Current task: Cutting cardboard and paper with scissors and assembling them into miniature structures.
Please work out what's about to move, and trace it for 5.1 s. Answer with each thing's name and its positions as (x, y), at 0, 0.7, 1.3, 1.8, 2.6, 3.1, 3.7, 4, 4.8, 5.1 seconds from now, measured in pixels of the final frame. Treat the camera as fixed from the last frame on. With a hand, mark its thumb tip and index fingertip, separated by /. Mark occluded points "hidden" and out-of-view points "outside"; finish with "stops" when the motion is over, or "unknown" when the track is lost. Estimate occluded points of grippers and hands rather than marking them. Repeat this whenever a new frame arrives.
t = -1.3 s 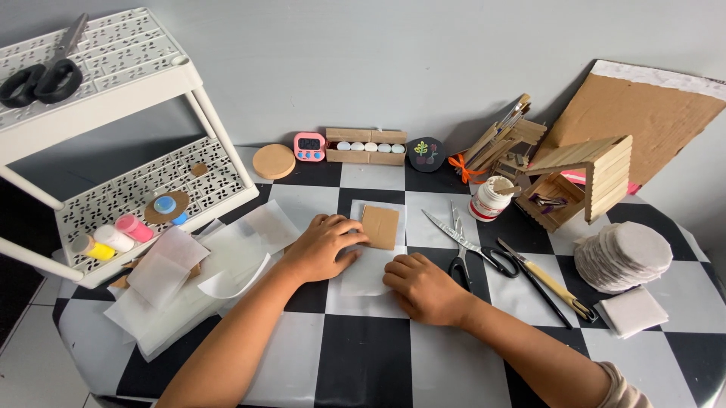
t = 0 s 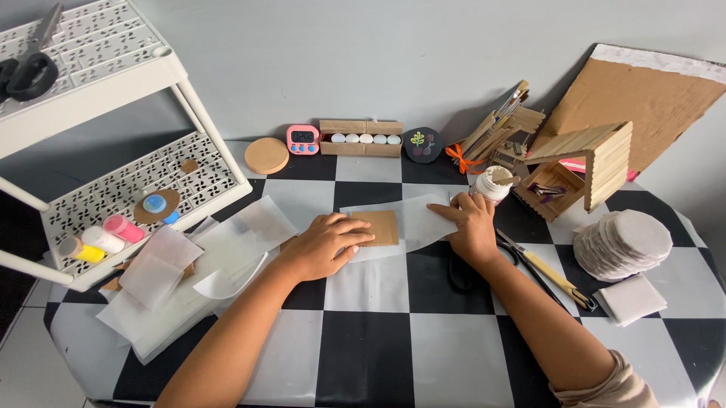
brown cardboard square: (375, 228) (376, 230) (376, 230) (376, 230) (377, 228) (379, 229) (378, 229) (377, 230) (358, 238) (357, 240)
translucent paper strip: (404, 226) (403, 225) (405, 224) (405, 223) (406, 223) (406, 224) (405, 225) (406, 225) (379, 231) (379, 231)
white translucent paper sheet: (231, 279) (231, 279) (216, 281) (208, 251) stops
left hand: (356, 247)/(371, 240) (310, 250)/(320, 218) (232, 261)/(240, 237) (342, 243)/(355, 228) (350, 238)/(363, 228) (362, 247)/(364, 229) (361, 247)/(364, 227) (360, 245)/(362, 230) (345, 231)/(357, 233) (341, 230)/(359, 234)
right hand: (449, 220)/(429, 209) (453, 220)/(428, 210) (453, 220)/(430, 210) (452, 219)/(434, 204) (453, 225)/(432, 207) (452, 222)/(433, 202) (453, 223)/(431, 203) (441, 219)/(426, 198) (406, 245)/(389, 211) (405, 248)/(390, 214)

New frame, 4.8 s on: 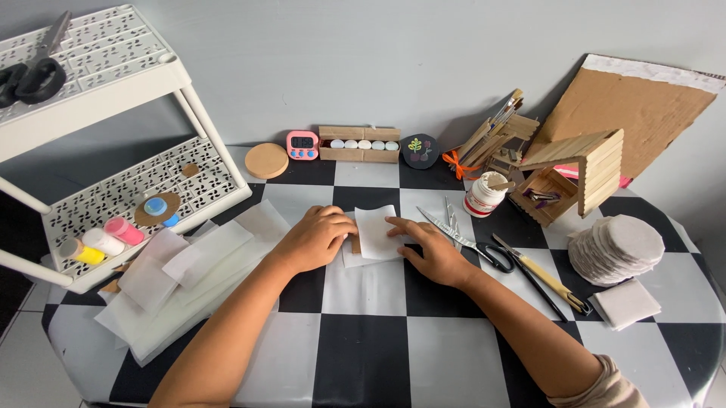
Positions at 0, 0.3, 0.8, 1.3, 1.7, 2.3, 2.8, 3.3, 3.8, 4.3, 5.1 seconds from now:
translucent paper strip: (377, 235) (376, 235) (379, 235) (378, 235) (379, 235) (382, 236) (385, 237) (391, 242) stops
left hand: (343, 234)/(355, 236) (339, 234)/(357, 237) (338, 234)/(356, 243) (351, 245)/(357, 245) (357, 247)/(358, 240) (356, 247)/(365, 243) (375, 253)/(374, 240) (379, 255)/(388, 223) (391, 226)/(387, 227) (390, 222)/(395, 218) (386, 217)/(388, 221)
right hand: (403, 248)/(386, 215) (402, 251)/(387, 218) (405, 253)/(397, 217) (405, 253)/(392, 214) (406, 253)/(386, 223) (411, 255)/(400, 208) (405, 244)/(403, 205) (405, 250)/(405, 215) (406, 251)/(407, 210) (406, 251)/(406, 206) (409, 248)/(403, 201)

